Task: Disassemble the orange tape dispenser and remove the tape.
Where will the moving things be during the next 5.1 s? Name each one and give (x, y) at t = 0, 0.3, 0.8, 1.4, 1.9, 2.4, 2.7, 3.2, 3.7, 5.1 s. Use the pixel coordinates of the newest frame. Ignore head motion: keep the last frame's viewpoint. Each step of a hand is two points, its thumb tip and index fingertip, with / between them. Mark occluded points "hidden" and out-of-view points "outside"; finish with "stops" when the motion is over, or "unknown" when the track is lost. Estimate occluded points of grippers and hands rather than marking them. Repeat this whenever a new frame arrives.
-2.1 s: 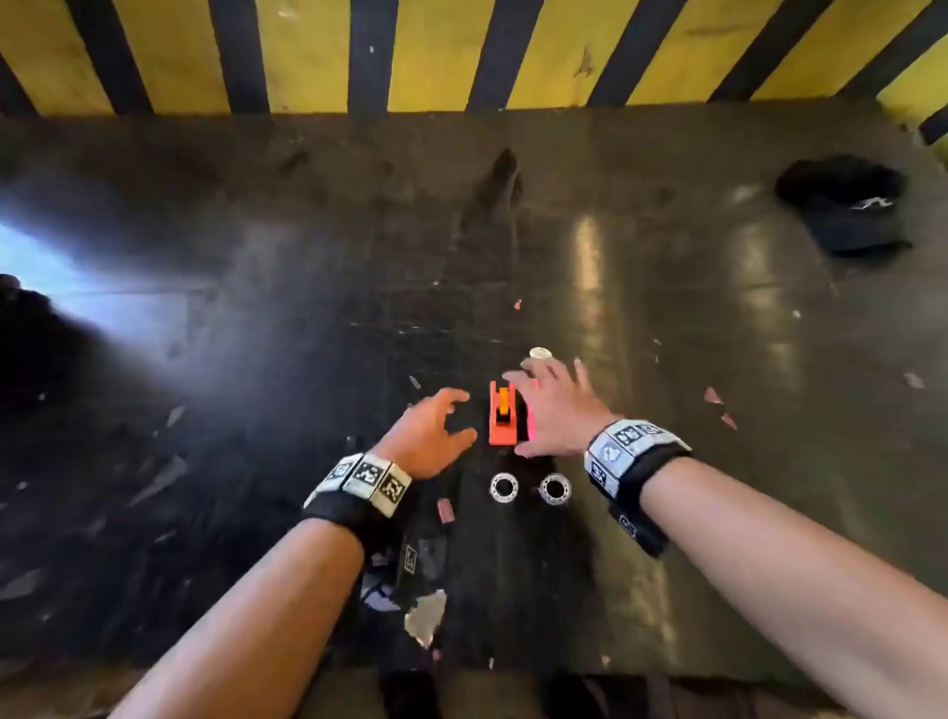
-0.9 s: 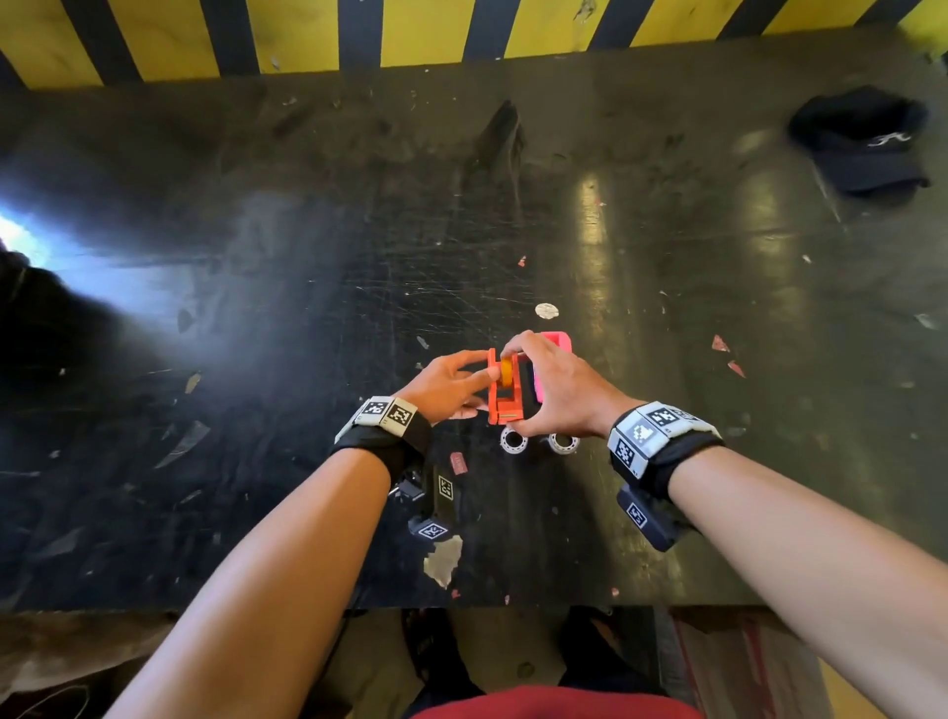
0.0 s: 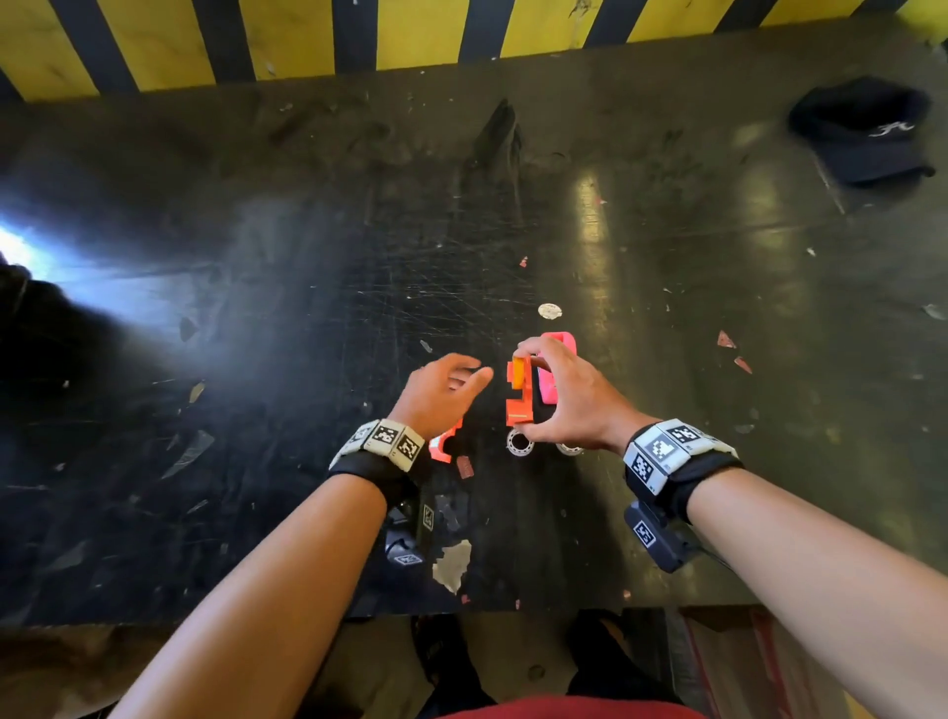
orange tape dispenser body: (520, 393) (522, 391) (553, 391) (564, 396) (543, 384) (531, 390) stops
yellow tape roll: (515, 372) (518, 367) (496, 469) stops
white tape roll: (520, 442) (520, 442) (520, 442) (526, 430) (521, 377) (521, 369) (522, 368) (516, 371) (519, 369) (510, 375)
left hand: (487, 372)/(477, 363) (520, 376)/(518, 365) (497, 478)/(483, 443) (535, 439)/(527, 413) (517, 354)/(521, 367) (513, 359)/(523, 356) (512, 368)/(521, 354) (518, 387)/(519, 362) (522, 388)/(522, 364) (513, 396)/(516, 354)
right hand: (516, 429)/(518, 359) (517, 428)/(519, 352) (546, 433)/(538, 354) (559, 436)/(553, 359) (535, 423)/(529, 343) (528, 430)/(518, 351) (525, 428)/(520, 347) (522, 432)/(517, 353) (523, 426)/(521, 351) (526, 436)/(528, 347)

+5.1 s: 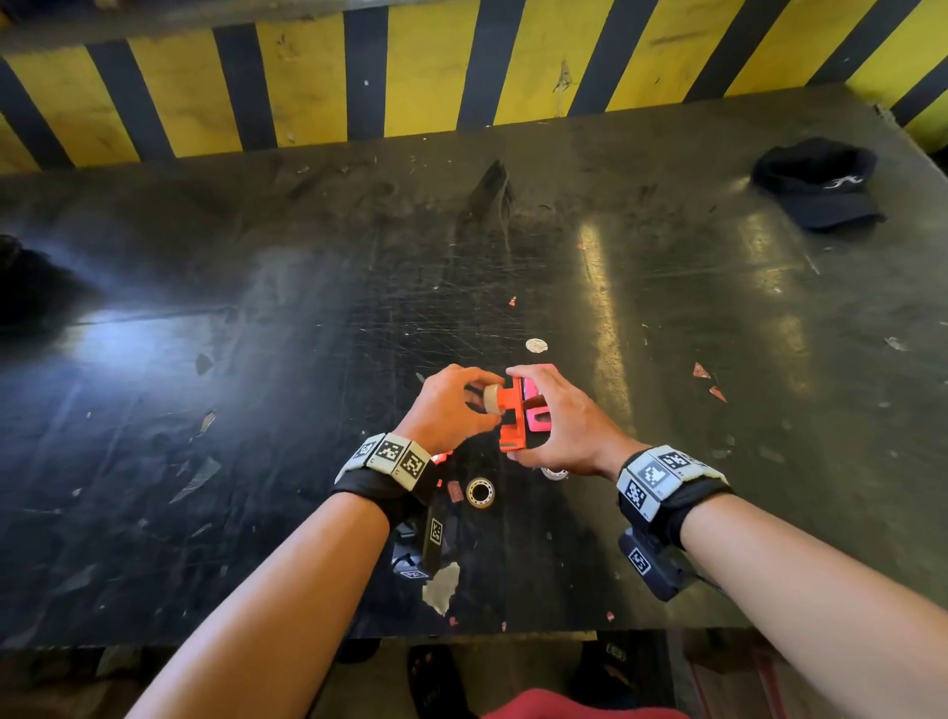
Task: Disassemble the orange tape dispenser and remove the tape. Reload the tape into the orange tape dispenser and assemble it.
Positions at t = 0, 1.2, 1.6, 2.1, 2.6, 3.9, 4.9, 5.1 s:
orange dispenser side cover: (440, 458) (440, 458) (440, 458) (446, 443) (473, 423) (489, 398) (500, 397) (502, 399)
white tape roll: (492, 399) (499, 404) (510, 402) (510, 408) (517, 401) (503, 380) (513, 378) (514, 378)
left hand: (496, 419)/(499, 381) (497, 422)/(498, 389) (506, 424)/(493, 391) (455, 461)/(450, 425) (478, 399)/(488, 377) (490, 373)/(488, 359) (503, 392)/(496, 368) (504, 390)/(496, 367)
right hand: (507, 456)/(509, 374) (508, 465)/(509, 380) (510, 464)/(512, 389) (512, 467)/(515, 395) (516, 456)/(519, 388) (503, 441)/(509, 367) stops

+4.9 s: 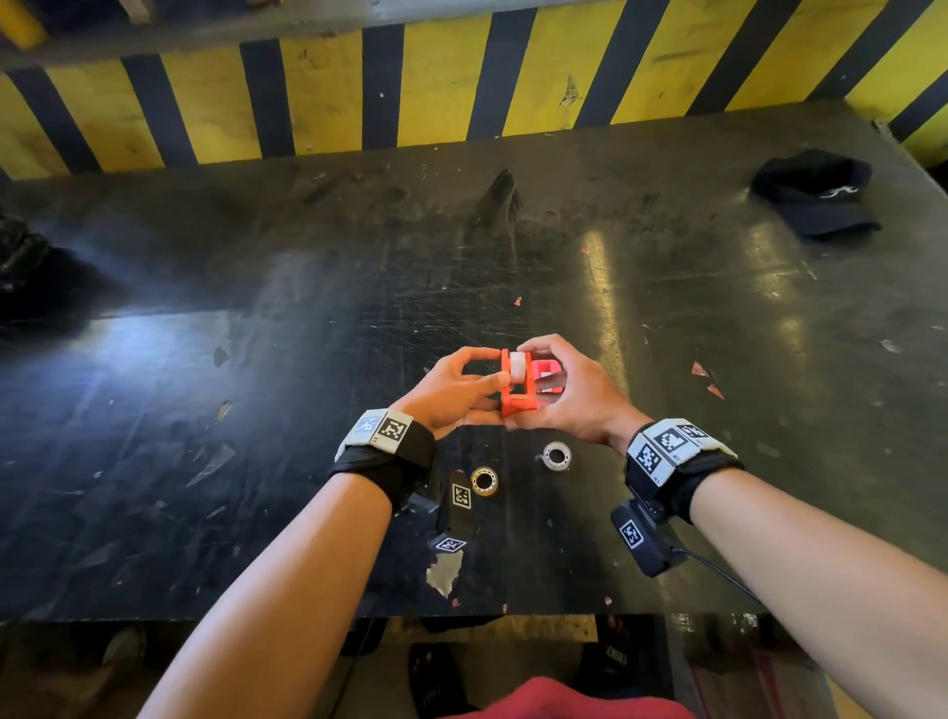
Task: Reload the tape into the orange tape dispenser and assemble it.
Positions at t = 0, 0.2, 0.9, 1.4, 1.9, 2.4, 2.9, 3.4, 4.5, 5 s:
orange tape dispenser body: (521, 384) (521, 384) (525, 395) (524, 394) (526, 397) (517, 401) (516, 416) (510, 420) (525, 396) (526, 371)
orange dispenser side cover: (505, 381) (506, 382) (509, 391) (508, 394) (510, 401) (502, 404) (501, 415) (498, 415) (512, 392) (517, 369)
white tape roll: (517, 366) (518, 366) (522, 375) (520, 376) (523, 375) (514, 382) (514, 393) (511, 397) (524, 378) (530, 359)
left hand: (507, 378)/(501, 357) (508, 376)/(502, 356) (513, 386)/(509, 360) (523, 384)/(520, 368) (521, 381)/(521, 385) (510, 398)/(509, 403) (508, 409)/(510, 409) (509, 428)/(510, 429) (474, 414)/(515, 409) (481, 424)/(522, 400)
right hand: (509, 425)/(520, 355) (507, 424)/(520, 353) (514, 438)/(526, 361) (511, 437)/(525, 360) (514, 438)/(526, 363) (506, 446)/(516, 374) (516, 452)/(516, 381) (512, 457)/(511, 387) (525, 434)/(528, 367) (521, 414)/(528, 347)

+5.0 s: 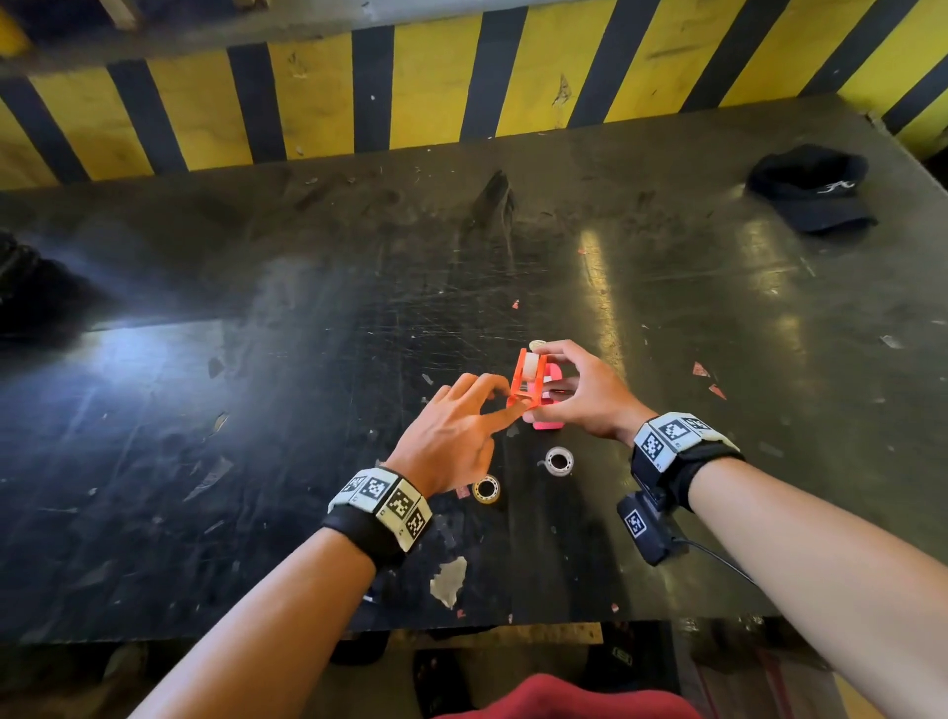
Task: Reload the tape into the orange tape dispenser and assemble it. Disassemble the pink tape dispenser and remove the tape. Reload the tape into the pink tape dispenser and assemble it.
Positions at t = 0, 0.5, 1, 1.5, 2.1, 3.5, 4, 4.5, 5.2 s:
orange tape dispenser body: (527, 379) (532, 380) (516, 397) (508, 392) stops
orange dispenser side cover: (517, 377) (520, 378) (504, 393) stops
white tape roll: (530, 366) (535, 364) (512, 380) (504, 378) (504, 386) stops
white tape roll: hidden hidden hidden (546, 385) (549, 383) (518, 388) (527, 397) (524, 411) (532, 505)
clear plastic tape spindle: hidden hidden hidden hidden hidden (510, 388) (534, 397) (542, 411) (587, 425)
left hand: (482, 434)/(524, 407) (471, 437)/(506, 414) (506, 437)/(501, 358) (504, 428)/(494, 364) (510, 433)/(487, 352) (518, 406)/(518, 378) (526, 417)/(526, 392) (523, 430)/(519, 406) (561, 475)/(571, 435)
right hand: (523, 422)/(528, 354) (530, 422)/(535, 352) (522, 441)/(519, 357) (557, 415)/(546, 345) (551, 429)/(546, 358) (546, 415)/(548, 354) (539, 399)/(542, 398) (546, 413)/(554, 416) (592, 424)/(595, 428)

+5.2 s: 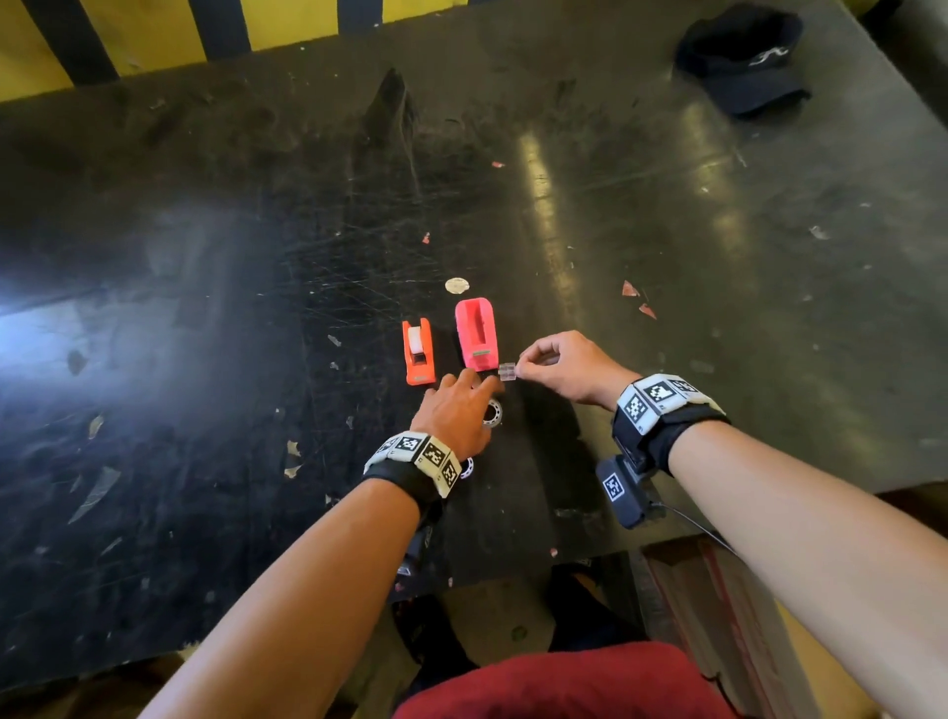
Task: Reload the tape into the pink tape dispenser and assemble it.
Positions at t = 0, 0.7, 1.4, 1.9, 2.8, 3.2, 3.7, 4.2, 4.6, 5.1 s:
pink tape dispenser: (477, 334) (477, 334) (477, 334) (477, 334) (471, 350) (465, 357) (458, 354) (457, 358) (462, 349) (464, 363)
white tape roll: (490, 414) (485, 371) (475, 374) (482, 374) (448, 349) (461, 337) (455, 338) (454, 345) (459, 336) (463, 349)
clear plastic tape spindle: (508, 372) (499, 367) (488, 371) (492, 372) (445, 350) (460, 337) hidden hidden hidden hidden
left hand: (488, 427)/(496, 382) (480, 371)/(482, 359) (470, 376)/(473, 358) (476, 375)/(478, 361) (446, 350)/(450, 337) (457, 339)/(458, 318) (450, 341)/(454, 322) (443, 323)/(431, 316) (458, 347)/(459, 332) (458, 364)/(460, 365)
right hand: (513, 370)/(517, 374) (506, 364)/(508, 368) (493, 365)/(496, 375) (488, 368)/(495, 377) (485, 395)/(470, 313) (479, 403)/(461, 310) (472, 402)/(456, 306) (472, 408)/(454, 325) (473, 401)/(464, 317) (473, 413)/(467, 335)

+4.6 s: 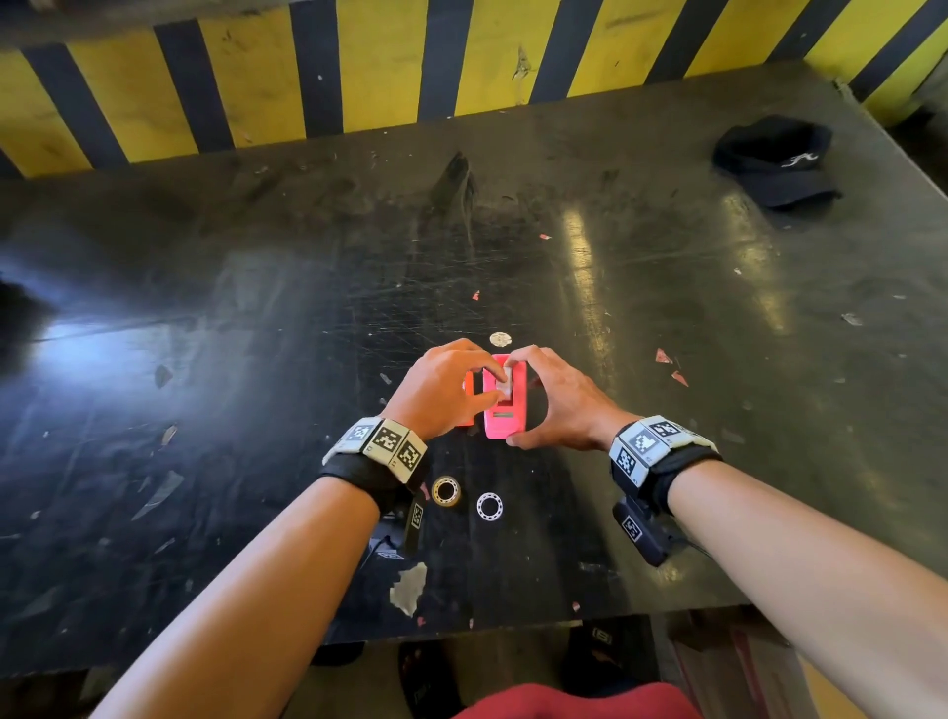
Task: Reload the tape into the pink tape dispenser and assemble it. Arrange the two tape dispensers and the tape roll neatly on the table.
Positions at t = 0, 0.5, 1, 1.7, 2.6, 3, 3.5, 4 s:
yellow tape roll: (446, 491) (446, 491) (446, 491) (446, 491) (446, 491) (446, 491) (438, 481) (387, 410)
white tape roll: (489, 507) (489, 507) (489, 507) (489, 507) (489, 507) (489, 507) (488, 506) (420, 398)
left hand: (502, 393)/(504, 380) (501, 409)/(502, 410) (501, 409)/(501, 409) (498, 411)/(501, 411) (451, 460)/(455, 428) (449, 514)/(454, 461) (442, 496)/(444, 467) (389, 426)/(389, 398)
right hand: (511, 444)/(509, 368) (510, 456)/(510, 384) (514, 457)/(509, 377) (501, 436)/(509, 361) (517, 430)/(514, 356) (517, 436)/(510, 370) (489, 527)/(484, 484) (418, 407)/(420, 387)

